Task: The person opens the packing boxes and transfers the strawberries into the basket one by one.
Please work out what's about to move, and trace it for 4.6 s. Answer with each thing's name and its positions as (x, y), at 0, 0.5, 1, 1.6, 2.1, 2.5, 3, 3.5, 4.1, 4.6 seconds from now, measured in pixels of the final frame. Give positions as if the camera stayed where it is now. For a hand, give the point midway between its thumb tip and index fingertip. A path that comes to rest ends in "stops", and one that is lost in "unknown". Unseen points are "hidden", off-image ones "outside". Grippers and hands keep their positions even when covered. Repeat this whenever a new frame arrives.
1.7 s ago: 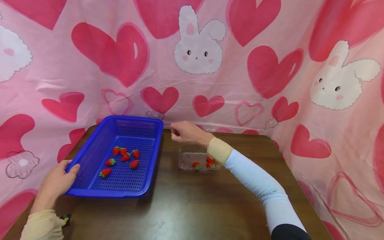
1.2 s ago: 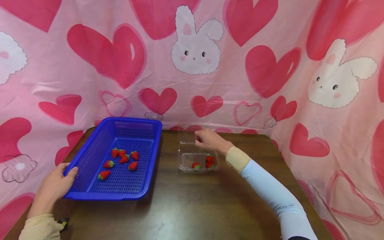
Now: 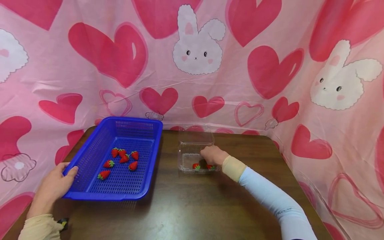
red strawberry: hidden hidden hidden (179, 138) (159, 139) (142, 151) (124, 160) (123, 168) (122, 173) (123, 174)
right hand: (207, 162) (206, 162) (199, 152) (176, 142) (156, 143) (137, 155) (120, 166) (118, 173) (121, 172) (121, 158)

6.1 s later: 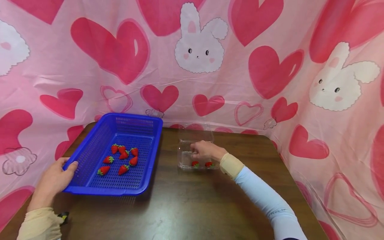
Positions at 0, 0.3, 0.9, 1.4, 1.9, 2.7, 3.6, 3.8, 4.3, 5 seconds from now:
red strawberry: (195, 164) (195, 164) (193, 150) (191, 139) (178, 131) (142, 135) (118, 156) (118, 162) (122, 163) (122, 163)
right hand: (192, 157) (192, 162) (191, 164) (187, 141) (174, 133) (137, 135) (113, 162) (115, 163) (119, 161) (120, 152)

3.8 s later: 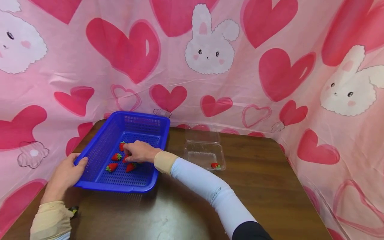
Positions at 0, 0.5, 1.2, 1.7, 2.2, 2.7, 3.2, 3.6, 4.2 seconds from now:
right hand: (124, 160) (127, 158) (129, 150) (154, 138) (186, 137) (207, 146) (214, 163) (214, 167) (212, 168)

